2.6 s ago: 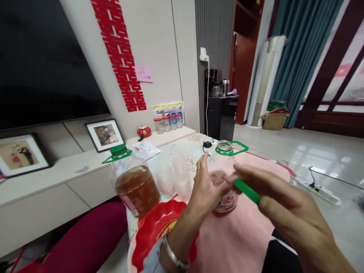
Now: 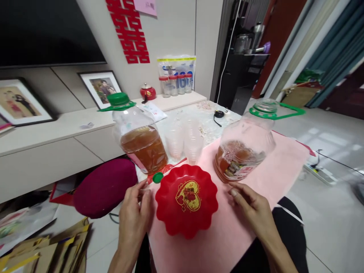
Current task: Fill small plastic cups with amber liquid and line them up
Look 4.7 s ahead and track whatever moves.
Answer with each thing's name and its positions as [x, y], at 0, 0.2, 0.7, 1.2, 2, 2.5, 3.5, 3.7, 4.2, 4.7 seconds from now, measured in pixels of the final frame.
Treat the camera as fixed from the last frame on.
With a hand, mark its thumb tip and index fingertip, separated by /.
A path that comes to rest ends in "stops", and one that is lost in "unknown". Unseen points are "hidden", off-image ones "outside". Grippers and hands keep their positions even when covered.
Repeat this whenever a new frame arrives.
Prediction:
red scalloped plastic tray: [187, 199] [187, 199] [176, 197] [176, 198] [185, 201] stops
small clear plastic cup: hidden hidden hidden hidden hidden hidden [191, 138] [184, 154] [176, 184] [178, 188]
left hand: [151, 190]/[146, 181] [162, 196]/[153, 186] [153, 201]/[146, 188] [154, 202]/[147, 189] [186, 163]/[185, 150] [190, 151]/[190, 157] [188, 140]/[190, 142] [184, 162]/[184, 170] [173, 190]/[177, 197] [178, 199]/[182, 181]
right hand: [232, 190]/[228, 185] [245, 186]/[242, 185] [234, 196]/[229, 193] [230, 201]/[226, 204] [268, 168]/[247, 143] [260, 166]/[244, 150] [258, 167]/[244, 151] [256, 168]/[243, 149] [254, 170]/[242, 149] [256, 172]/[238, 145]

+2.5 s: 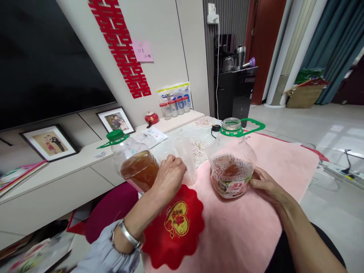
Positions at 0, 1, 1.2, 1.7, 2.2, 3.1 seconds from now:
small clear plastic cup: hidden [177, 159] [169, 175] [170, 206] [171, 211] [170, 209]
left hand: [183, 170]/[184, 176] [174, 161]/[176, 164] [167, 184]/[169, 191] [166, 213]/[171, 220] [171, 223]/[173, 203] [245, 186]/[211, 166]
right hand: [250, 181]/[235, 164] [250, 181]/[236, 164] [249, 183]/[236, 163] [247, 185]/[235, 162] [247, 187]/[231, 159] [245, 191]/[230, 163]

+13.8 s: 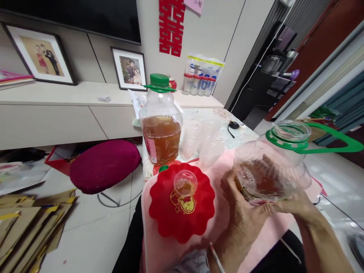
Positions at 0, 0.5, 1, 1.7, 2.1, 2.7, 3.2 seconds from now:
small clear plastic cup: [185, 187] [185, 187] [185, 187] [184, 186] [183, 186] [191, 189] [228, 222]
right hand: [267, 203]/[263, 161] [256, 204]/[254, 167] [266, 200]/[254, 169] [293, 191]/[270, 167] [298, 187]/[279, 169] [318, 208]/[309, 201] [284, 243]/[272, 244]

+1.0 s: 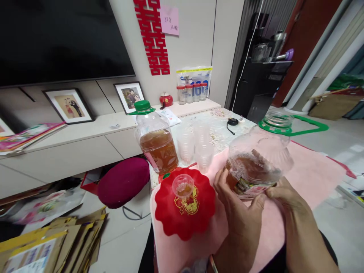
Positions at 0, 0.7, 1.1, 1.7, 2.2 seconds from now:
small clear plastic cup: [184, 188] [183, 189] [182, 188] [187, 190] [220, 215]
right hand: [264, 190]/[252, 161] [286, 177]/[265, 157] [294, 172]/[275, 157] [313, 190]/[307, 185] [274, 229]/[266, 233]

